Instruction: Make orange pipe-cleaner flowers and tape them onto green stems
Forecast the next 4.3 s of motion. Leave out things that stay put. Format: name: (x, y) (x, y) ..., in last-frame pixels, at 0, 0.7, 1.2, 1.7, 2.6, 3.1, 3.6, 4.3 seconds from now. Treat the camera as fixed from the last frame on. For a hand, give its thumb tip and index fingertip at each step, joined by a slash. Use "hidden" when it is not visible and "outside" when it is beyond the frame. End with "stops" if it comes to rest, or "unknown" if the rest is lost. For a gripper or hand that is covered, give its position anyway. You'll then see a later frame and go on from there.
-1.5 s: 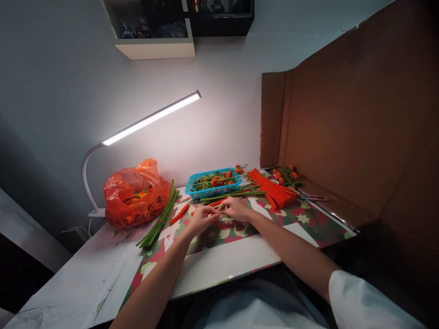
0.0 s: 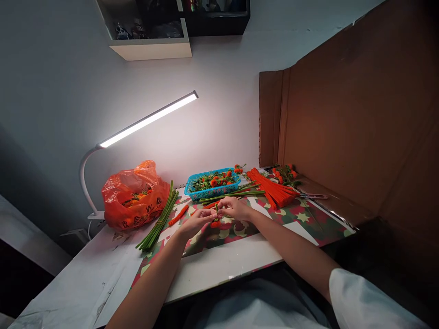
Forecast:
orange pipe-cleaner flower with green stem: (216, 218) (216, 213) (217, 205) (214, 217) (215, 217) (215, 216) (215, 208) (215, 216)

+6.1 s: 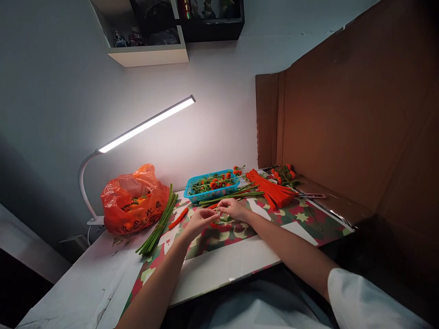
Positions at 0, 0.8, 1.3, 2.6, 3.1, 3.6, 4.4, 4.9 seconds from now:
orange pipe-cleaner flower with green stem: (215, 213) (214, 218) (214, 210) (215, 212) (214, 217) (213, 217) (208, 229) (214, 214)
left hand: (220, 214)/(220, 219) (218, 214)/(221, 220) (217, 212)/(215, 219) (219, 215)/(218, 220) (217, 215)/(217, 223) (218, 214)/(217, 221) (213, 217)/(213, 221) (211, 214)/(210, 220)
right hand: (214, 210)/(218, 212) (214, 210)/(216, 212) (216, 210)/(215, 212) (215, 212)/(217, 214) (216, 212)/(217, 214) (216, 212)/(216, 214) (216, 217)/(217, 222) (216, 215)/(217, 222)

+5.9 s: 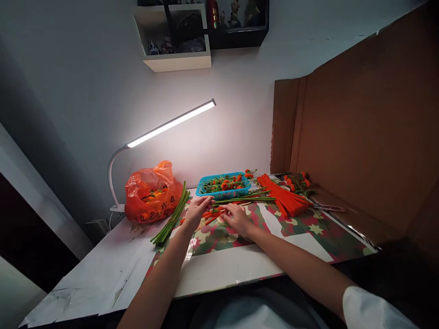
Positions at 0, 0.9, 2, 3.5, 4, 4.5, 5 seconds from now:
orange pipe-cleaner flower with green stem: (210, 210) (222, 217) (224, 207) (225, 210) (226, 206) stops
left hand: (212, 198)/(214, 199) (222, 205)/(223, 209) (215, 199)/(218, 200) (224, 208)/(226, 207) (227, 211)/(226, 203) stops
right hand: (222, 215)/(219, 208) (219, 216)/(218, 220) (220, 213)/(221, 207) (227, 211)/(224, 213) (227, 209)/(226, 205) (227, 210)/(224, 206) (227, 208)/(229, 205)

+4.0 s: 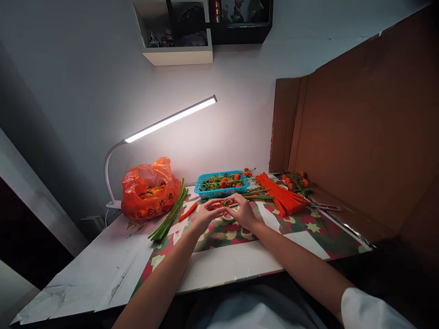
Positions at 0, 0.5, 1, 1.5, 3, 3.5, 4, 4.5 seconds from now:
orange pipe-cleaner flower with green stem: (225, 204) (224, 204) (224, 202) (224, 202) (225, 201) (224, 202) (216, 201) (223, 203)
left hand: (226, 209)/(224, 201) (225, 207)/(222, 203) (225, 207)/(221, 202) (225, 208)/(222, 205) (226, 206)/(222, 207) (223, 205)/(218, 203) (210, 200)/(212, 200) (224, 204)/(220, 203)
right hand: (225, 207)/(225, 203) (225, 208)/(222, 204) (226, 206)/(227, 203) (225, 204)/(228, 212) (227, 204)/(229, 211) (229, 207)/(229, 215) (227, 204)/(226, 204) (225, 205)/(225, 211)

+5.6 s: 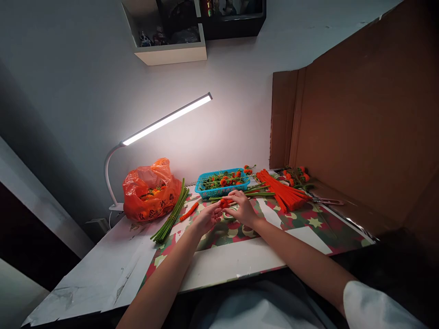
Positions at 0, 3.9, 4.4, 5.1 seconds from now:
slim orange lighter: (189, 212) (189, 212) (191, 200) (205, 195)
left hand: (222, 202)/(224, 203) (203, 215)/(204, 208) (195, 202)/(193, 205) (211, 195)/(215, 196)
right hand: (223, 208)/(221, 199) (233, 202)/(229, 202) (237, 201)/(236, 202) (235, 197)/(232, 198)

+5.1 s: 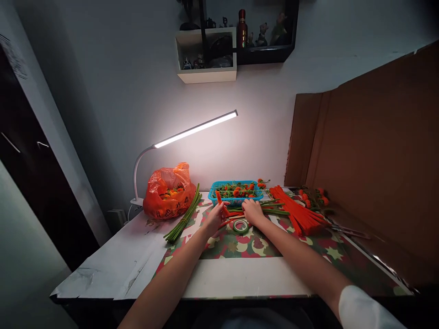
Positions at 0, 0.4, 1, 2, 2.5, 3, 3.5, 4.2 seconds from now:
left hand: (225, 203)/(228, 204) (220, 202)/(221, 202) (217, 200)/(216, 204) (217, 199)/(217, 205) (218, 200)/(218, 205) stops
right hand: (246, 209)/(243, 210) (251, 202)/(244, 202) (251, 200)/(248, 203) (248, 203)/(247, 207) (248, 203)/(246, 207) stops

